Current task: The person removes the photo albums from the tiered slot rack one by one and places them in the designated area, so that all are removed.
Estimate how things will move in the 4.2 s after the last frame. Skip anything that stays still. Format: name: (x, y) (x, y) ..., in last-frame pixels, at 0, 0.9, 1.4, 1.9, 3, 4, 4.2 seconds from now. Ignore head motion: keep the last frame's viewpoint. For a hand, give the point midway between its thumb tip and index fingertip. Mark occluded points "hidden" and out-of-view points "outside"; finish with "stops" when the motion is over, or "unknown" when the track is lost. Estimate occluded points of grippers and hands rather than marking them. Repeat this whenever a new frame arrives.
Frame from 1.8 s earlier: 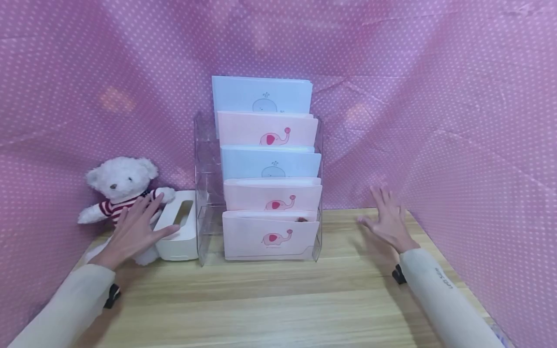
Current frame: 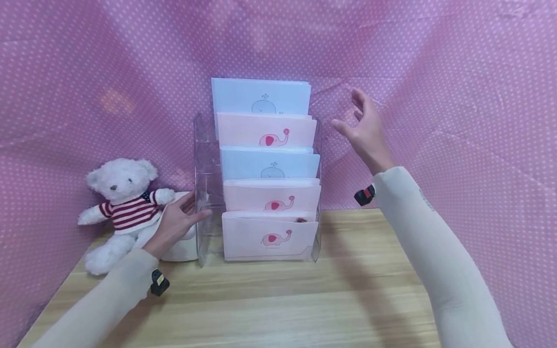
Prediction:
right hand: (338, 105) (298, 89) (286, 91) (284, 91) (284, 92) (287, 86) unknown

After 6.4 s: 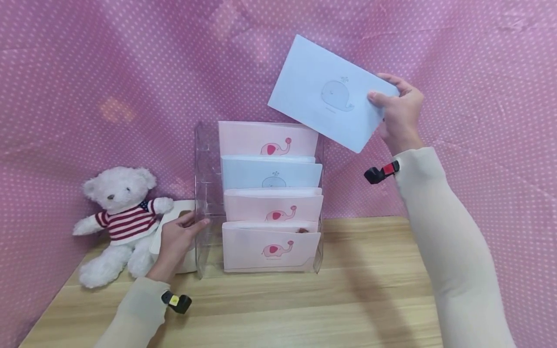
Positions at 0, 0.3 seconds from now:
light blue photo album with whale: (332, 94) (345, 101)
right hand: (366, 86) (380, 97)

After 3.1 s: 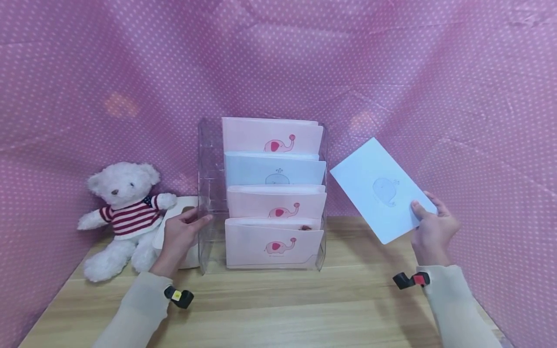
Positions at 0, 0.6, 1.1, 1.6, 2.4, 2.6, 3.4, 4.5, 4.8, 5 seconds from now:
light blue photo album with whale: (382, 190) (370, 207) (360, 215) (355, 225) (351, 234) (349, 236) (344, 241) stops
right hand: (413, 194) (397, 208) (386, 216) (377, 223) (373, 234) (369, 239) (359, 249) (360, 248) (362, 245) (366, 234)

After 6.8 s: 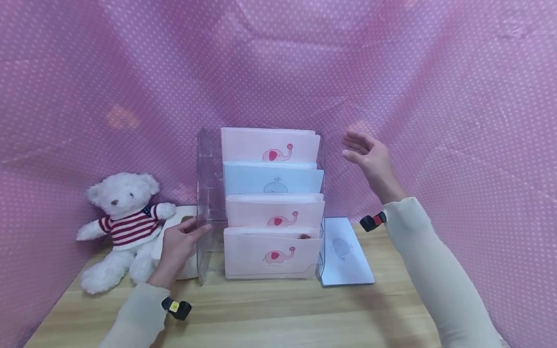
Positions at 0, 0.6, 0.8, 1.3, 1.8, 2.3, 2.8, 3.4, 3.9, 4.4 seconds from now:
pink photo album with elephant: (271, 149) (271, 149) (271, 149) (271, 149) (271, 149) (268, 149) (267, 149) (269, 148) (276, 142) (278, 134)
right hand: (341, 142) (323, 128) (315, 127) (303, 128) (295, 129) (285, 140) (285, 139) (288, 135) (296, 126) (300, 116)

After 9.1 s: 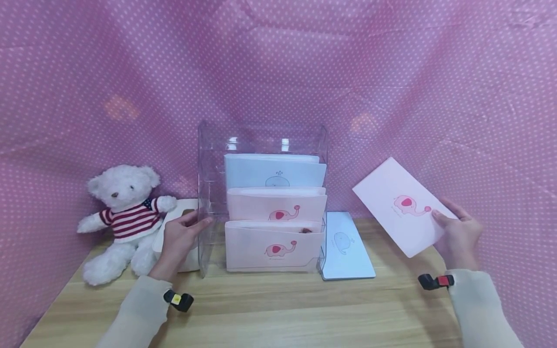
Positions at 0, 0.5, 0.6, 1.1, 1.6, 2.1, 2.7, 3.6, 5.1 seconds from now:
pink photo album with elephant: (403, 206) (401, 216) (400, 218) (397, 224) (393, 231) (391, 235) (389, 240) (386, 243) (386, 244)
right hand: (428, 203) (425, 214) (424, 215) (421, 222) (417, 228) (415, 233) (414, 241) (407, 248) (392, 198)

